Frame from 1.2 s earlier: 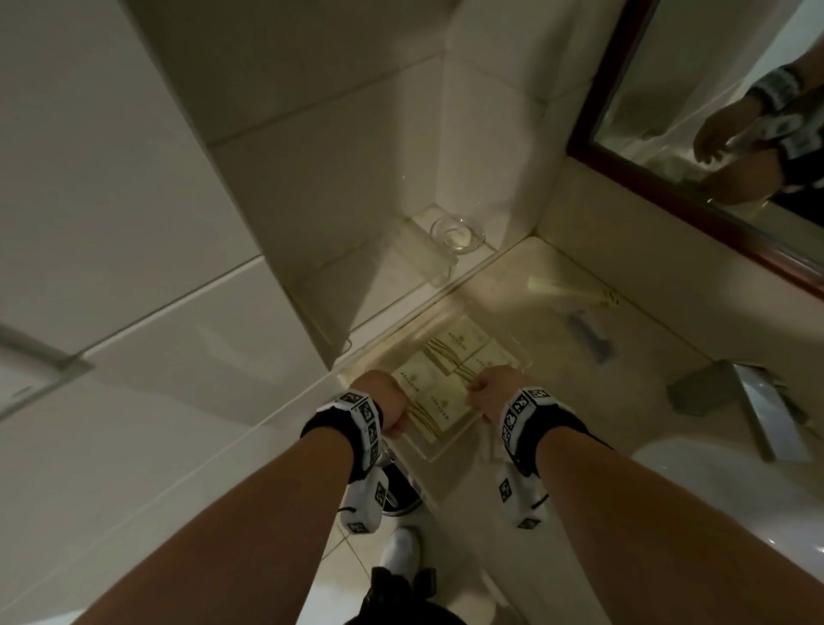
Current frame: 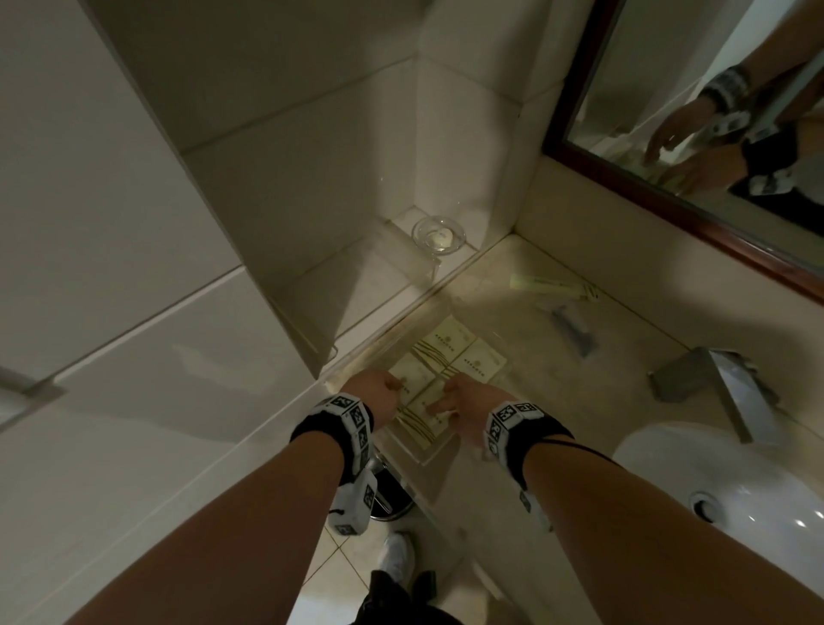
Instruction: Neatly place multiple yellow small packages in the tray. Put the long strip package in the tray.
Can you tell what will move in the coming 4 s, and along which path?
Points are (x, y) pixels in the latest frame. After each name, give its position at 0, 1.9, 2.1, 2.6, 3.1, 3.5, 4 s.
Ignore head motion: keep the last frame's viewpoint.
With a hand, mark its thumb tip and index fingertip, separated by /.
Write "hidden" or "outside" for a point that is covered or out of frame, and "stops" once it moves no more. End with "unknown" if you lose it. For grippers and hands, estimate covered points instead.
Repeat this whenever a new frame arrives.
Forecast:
small clear packet with red and dark stripes: hidden (523, 437) (524, 438) (558, 405) (542, 338) (492, 348) (484, 353)
left hand: (395, 389)/(400, 382) (528, 433)/(505, 415) (522, 430)/(511, 423) (543, 401)/(541, 394) (519, 326)/(524, 319) (470, 336)/(472, 333) (465, 337)/(471, 336)
right hand: (452, 416)/(428, 413) (563, 431)/(555, 425) (558, 438)/(558, 432) (576, 412)/(581, 417) (571, 344)/(569, 349) (524, 344)/(521, 346) (541, 353)/(534, 354)

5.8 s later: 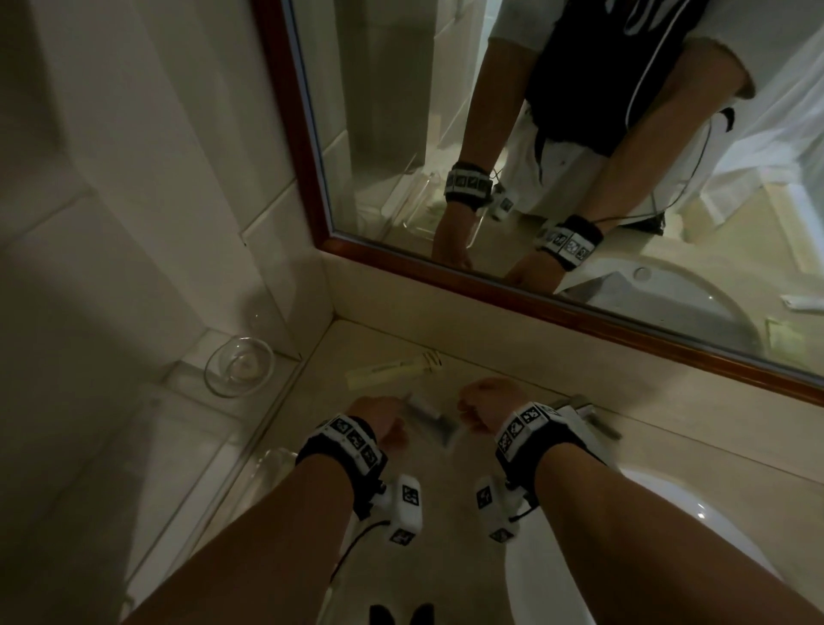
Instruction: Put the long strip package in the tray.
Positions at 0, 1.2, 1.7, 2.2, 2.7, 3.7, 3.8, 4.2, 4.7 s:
frosted packet with dark item inside: (430, 419) (441, 415) (414, 466) (309, 485) (261, 522) (297, 591) (297, 599) (288, 608) (297, 609)
left hand: (407, 404)/(407, 423) (431, 461)/(433, 429) (410, 540)/(415, 477) (258, 479)/(267, 479) (250, 529)/(279, 516) (290, 617)/(282, 603) outside/(281, 582) (276, 622)/(267, 612) (274, 603)/(256, 587)
right hand: (465, 396)/(462, 402) (451, 384)/(457, 391) (434, 412)/(442, 427) (352, 513)/(346, 469) (280, 578)/(284, 562) (308, 559)/(313, 563) (311, 558)/(315, 567) (312, 557)/(317, 559) (324, 540)/(323, 539)

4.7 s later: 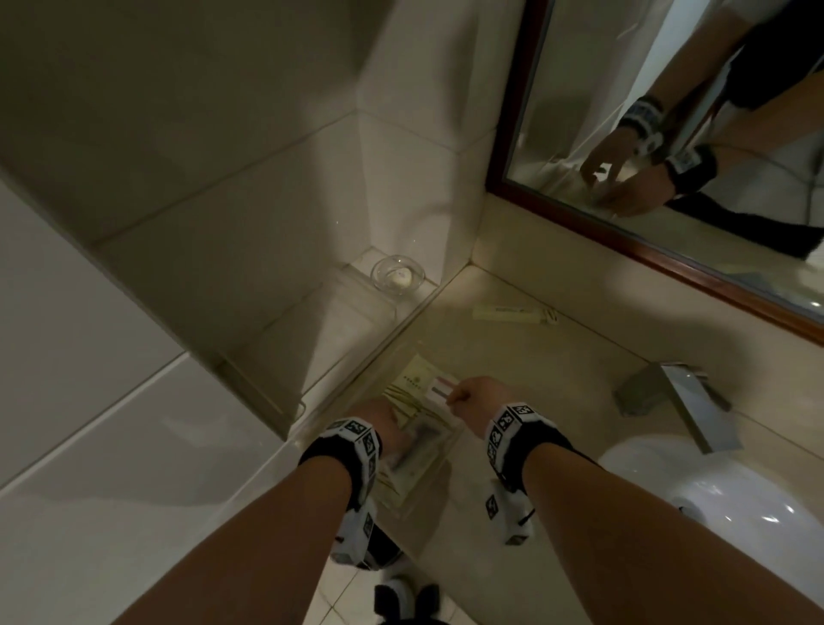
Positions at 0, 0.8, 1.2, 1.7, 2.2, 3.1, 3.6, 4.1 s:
small yellow striped package: hidden hidden outside outside outside outside outside (656, 365)
left hand: (408, 432)/(391, 423) outside outside outside outside outside outside (647, 385)/(635, 374)
right hand: (454, 400)/(449, 403) outside outside outside outside outside outside (679, 348)/(676, 350)

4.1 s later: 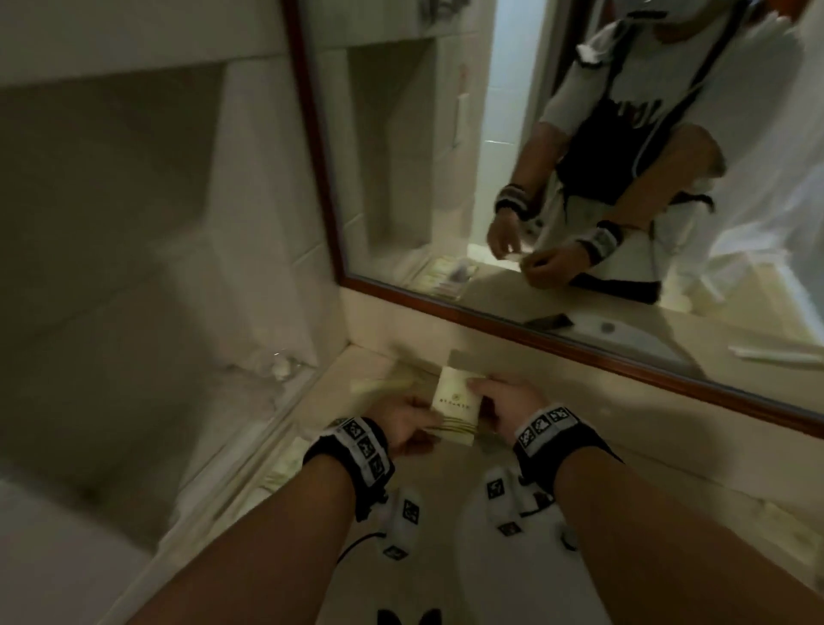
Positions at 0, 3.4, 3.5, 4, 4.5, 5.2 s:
small yellow striped package: (788, 526) (788, 526) (788, 526) (788, 526) (788, 526) (819, 549)
left hand: (444, 422)/(439, 416) (479, 348)/(481, 354) (536, 350)/(538, 355) (751, 434)/(753, 443) (786, 499)/(786, 506) (808, 523)/(803, 536)
right hand: (467, 387)/(468, 390) (567, 372)/(565, 367) (619, 380)/(615, 374) outside outside outside

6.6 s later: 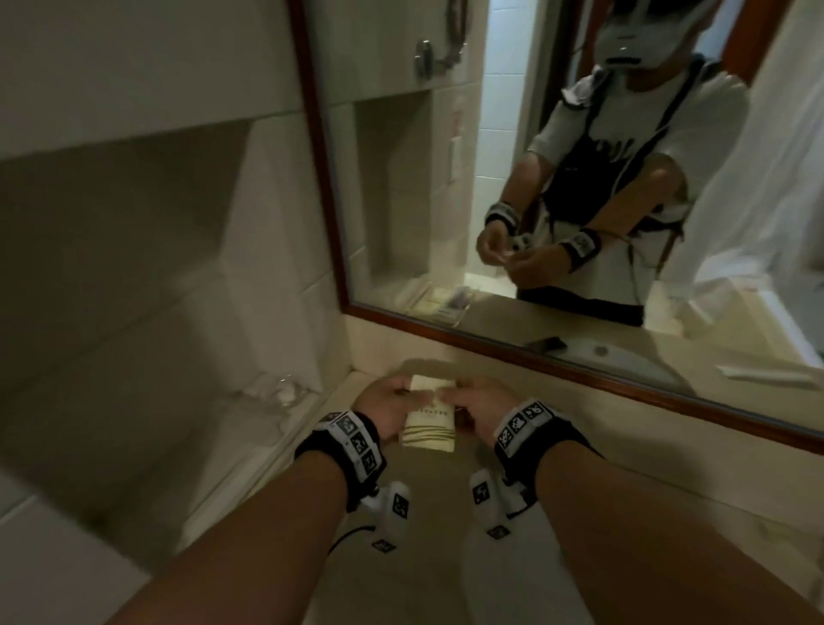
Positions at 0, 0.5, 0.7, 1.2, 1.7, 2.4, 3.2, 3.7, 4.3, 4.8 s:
small yellow striped package: (430, 414) (271, 480) (250, 517) (244, 541) (245, 539) (267, 511) hidden hidden hidden hidden
left hand: (433, 396)/(429, 395) (253, 511)/(247, 507) (233, 550)/(226, 548) (224, 567)/(217, 561) (223, 558)/(229, 555) (261, 511)/(265, 515) (562, 428)/(567, 436) (823, 594)/outside outside outside
right hand: (432, 395)/(433, 395) (293, 469)/(294, 460) (281, 504)/(278, 506) (282, 512)/(270, 516) (282, 532)/(266, 538) (310, 490)/(303, 490) (658, 461)/(644, 452) outside outside outside

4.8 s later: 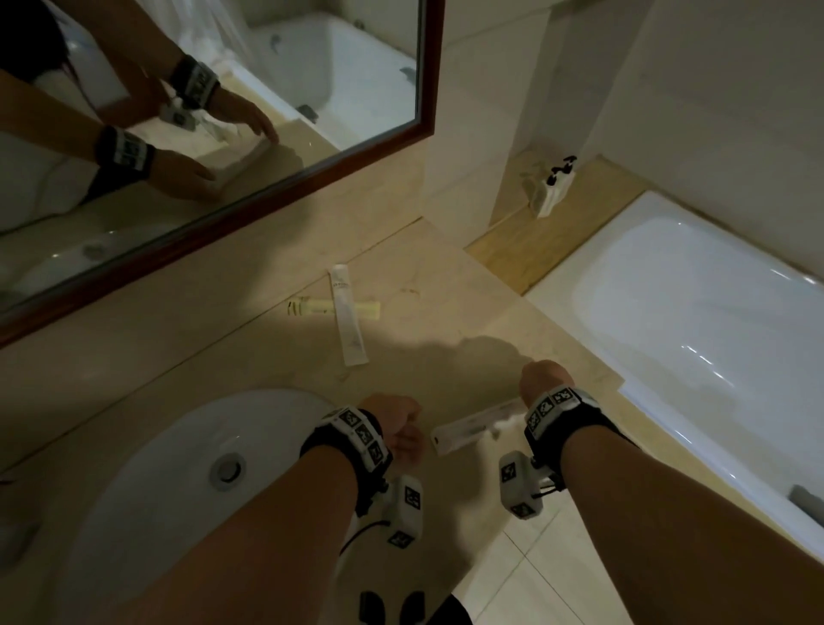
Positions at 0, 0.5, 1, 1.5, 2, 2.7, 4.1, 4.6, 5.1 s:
long white strip package: (480, 424) (477, 418) (402, 367) (34, 322) outside outside outside outside outside
left hand: (421, 415)/(421, 424) (434, 422)/(434, 431) (381, 385)/(374, 381) (33, 369)/(25, 355) outside outside outside outside outside
right hand: (532, 375)/(535, 378) (530, 387)/(531, 384) (473, 351)/(466, 360) (89, 301)/(122, 308) outside outside outside outside outside

